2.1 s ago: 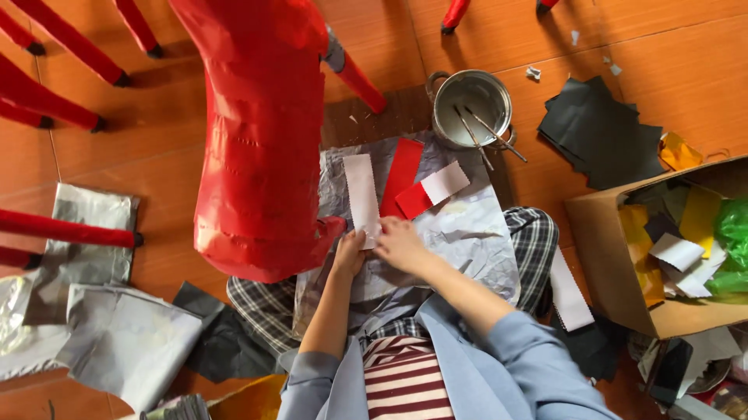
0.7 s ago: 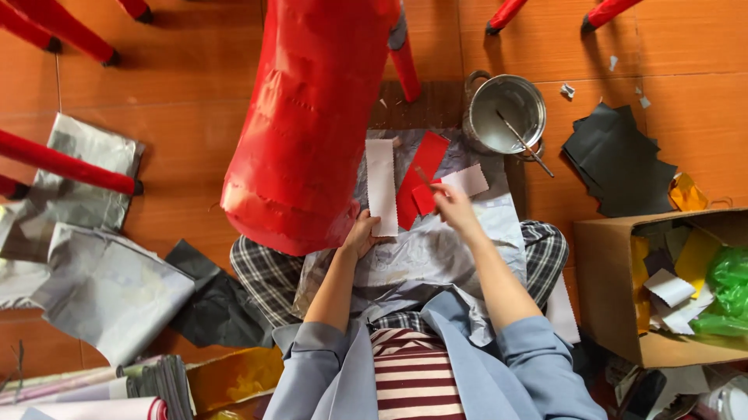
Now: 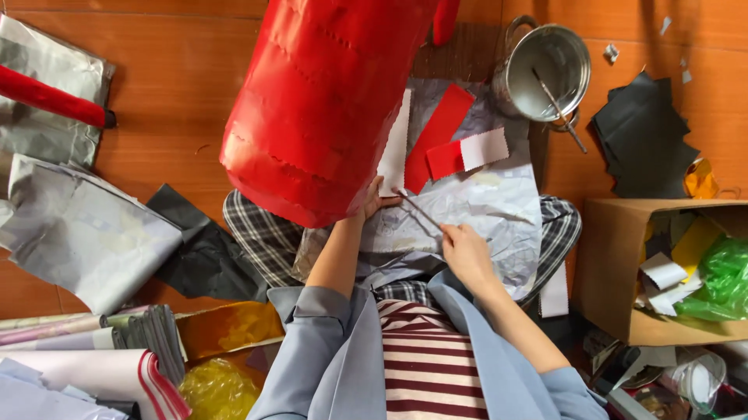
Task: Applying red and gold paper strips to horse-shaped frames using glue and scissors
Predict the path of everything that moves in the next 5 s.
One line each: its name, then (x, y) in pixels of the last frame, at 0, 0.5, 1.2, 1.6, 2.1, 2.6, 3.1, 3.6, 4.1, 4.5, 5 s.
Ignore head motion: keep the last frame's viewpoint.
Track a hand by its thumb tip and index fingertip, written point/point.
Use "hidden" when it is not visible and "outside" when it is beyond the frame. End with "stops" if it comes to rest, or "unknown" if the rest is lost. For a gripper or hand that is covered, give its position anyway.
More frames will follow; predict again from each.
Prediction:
long red paper strip with white back: (396, 142) (394, 140) (393, 142) (391, 142) (408, 117) (495, 86) outside hidden hidden hidden hidden
thin glue brush: (422, 212) (435, 172) hidden hidden (554, 119) stops
left hand: (383, 173)/(378, 174) (384, 170)/(382, 170) (388, 172)/(385, 168) (384, 192)/(383, 170) (410, 152)/(413, 146) (492, 93)/(492, 85) unknown
right hand: (444, 235)/(439, 227) (454, 207)/(449, 186) (436, 174)/(425, 147) (426, 159)/(420, 136) (496, 130)/(499, 116) (432, 139)/(447, 102) outside unknown

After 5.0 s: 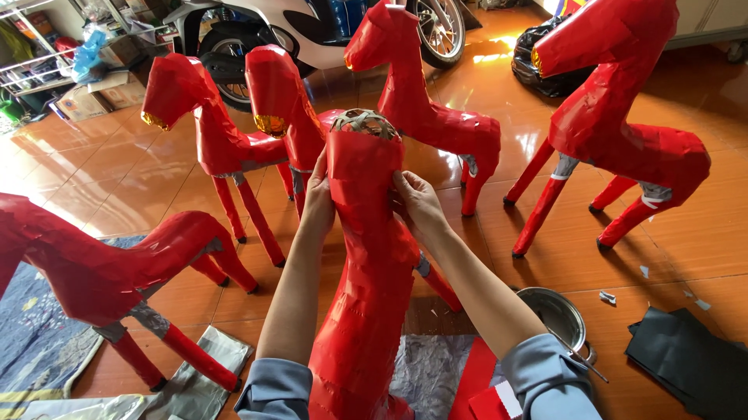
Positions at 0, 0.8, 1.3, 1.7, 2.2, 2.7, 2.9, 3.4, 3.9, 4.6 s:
red paper horse with woven bamboo head: (376, 257) (376, 257) (376, 257) (376, 257) (376, 257) (376, 257) (370, 257) (372, 261) (378, 244) (420, 281)
left hand: (336, 172)/(330, 144) (345, 172)/(340, 148) (347, 172)/(344, 152) (320, 181)/(331, 171) (317, 150)/(354, 168) (280, 211)/(308, 208) (278, 358)/(282, 352) (386, 418)/(397, 404) (395, 378)/(386, 344) (402, 373)/(387, 352)
right hand: (395, 170)/(392, 185) (380, 170)/(383, 183) (380, 178)/(383, 188) (408, 178)/(408, 175) (408, 147)/(419, 142) (429, 205)/(423, 205) (431, 274)/(414, 248) (425, 280)/(419, 269) (413, 301)/(425, 285) (470, 355)/(475, 343)

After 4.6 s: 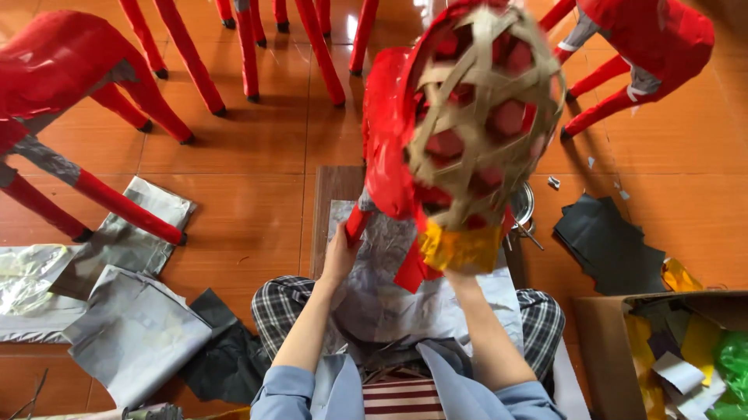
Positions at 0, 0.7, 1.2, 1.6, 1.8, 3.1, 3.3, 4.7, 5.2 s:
red paper horse with woven bamboo head: (427, 146) (418, 98) (426, 133) (411, 128) stops
long red paper strip with white back: (414, 266) (414, 266) (414, 266) (417, 258) (417, 256) (391, 246) (381, 248) stops
thin glue brush: (503, 220) (503, 220) (503, 220) (503, 220) (503, 220) (506, 207) (479, 216) (385, 230) (401, 282)
left hand: (363, 239)/(350, 220) (351, 212)/(340, 193) (353, 223)/(332, 197) (393, 292)/(391, 291) (396, 307)/(395, 305) (389, 268)/(387, 262) (384, 269)/(382, 263) (381, 274)/(382, 270) (374, 270)/(378, 273)
right hand: (440, 228)/(448, 217) (446, 174)/(456, 165) (449, 206)/(458, 200) (400, 292)/(404, 277) (400, 288)/(403, 281) (504, 236)/(504, 219) (477, 247)/(482, 235) (407, 251)/(397, 240) (425, 301)/(417, 294)

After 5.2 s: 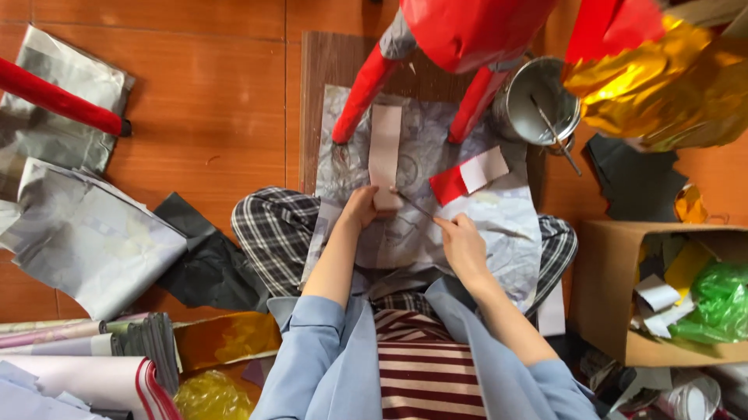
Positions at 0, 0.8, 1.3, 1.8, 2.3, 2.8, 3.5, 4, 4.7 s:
long red paper strip with white back: (385, 156) (383, 158) (387, 161) (388, 164) (408, 164) (498, 226) hidden hidden hidden
thin glue brush: (415, 205) (404, 141) (397, 138) (390, 135) (536, 140) stops
left hand: (380, 185)/(382, 186) (380, 183)/(378, 182) (379, 187)/(382, 183) (382, 186)/(377, 181) (395, 172)/(402, 166) (447, 175)/(451, 197) unknown
right hand: (443, 230)/(433, 221) (426, 179)/(416, 160) (430, 179)/(419, 156) (412, 168)/(401, 152) (544, 185)/(547, 169) (506, 209)/(510, 211) unknown

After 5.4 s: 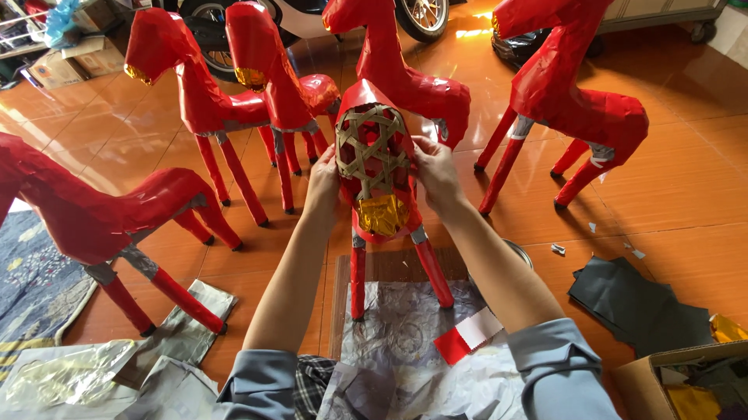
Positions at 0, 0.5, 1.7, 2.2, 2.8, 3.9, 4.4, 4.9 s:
thin glue brush: (506, 294) (506, 294) (506, 294) (506, 294) (506, 294) (506, 294) (511, 280) (488, 284)
short red paper strip with white back: hidden hidden hidden hidden (421, 351) (400, 341) (407, 347) (406, 345)
folded red and white paper strip: (470, 335) (470, 335) (470, 335) (450, 333) (420, 316) (465, 334) (462, 320) (462, 320)
left hand: (341, 147)/(350, 136) (335, 166)/(333, 138) (310, 226)/(313, 203) (414, 338)/(428, 350) (423, 336)/(424, 335) (399, 341)/(399, 338) (404, 353)/(403, 346) (407, 355)/(407, 348)
right hand: (407, 141)/(399, 141) (436, 163)/(418, 129) (435, 255)/(429, 245) (449, 350)/(450, 341) (428, 344)/(431, 330) (481, 364)/(470, 322) (517, 294)/(515, 281) (490, 308)/(483, 306)

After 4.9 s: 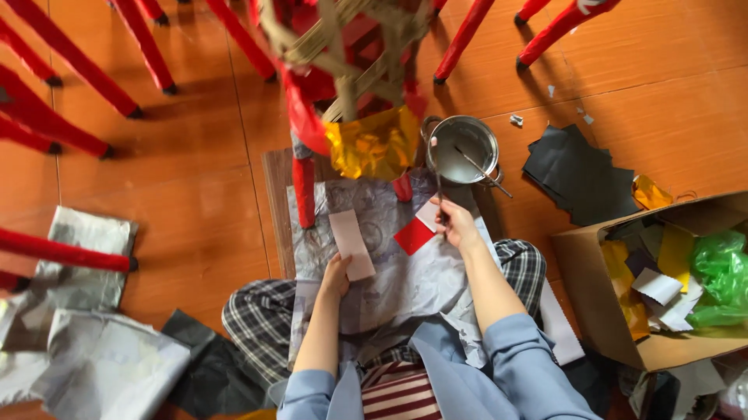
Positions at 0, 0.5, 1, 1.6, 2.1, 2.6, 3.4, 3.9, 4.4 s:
thin glue brush: (437, 173) (375, 240) (367, 260) (374, 291) (344, 231) (370, 239) (406, 211) (442, 181) hidden
short red paper strip with white back: (351, 244) (350, 242) (348, 243) (343, 240) (343, 242) (349, 245) (338, 207) (351, 198) (342, 239)
left hand: (353, 253)/(352, 245) (351, 253)/(349, 245) (347, 252)/(349, 252) (340, 252)/(341, 250) (347, 252)/(346, 250) (346, 253)/(349, 252) (339, 221)/(344, 211) (346, 214)/(362, 216) (310, 249)/(310, 241)
right hand: (441, 201)/(433, 198) (399, 253)/(389, 245) (391, 276)/(382, 270) (398, 312)/(390, 302) (370, 257)/(358, 242) (394, 258)/(380, 245) (454, 261)/(446, 244) (396, 222)/(379, 211) (411, 231)/(402, 231)

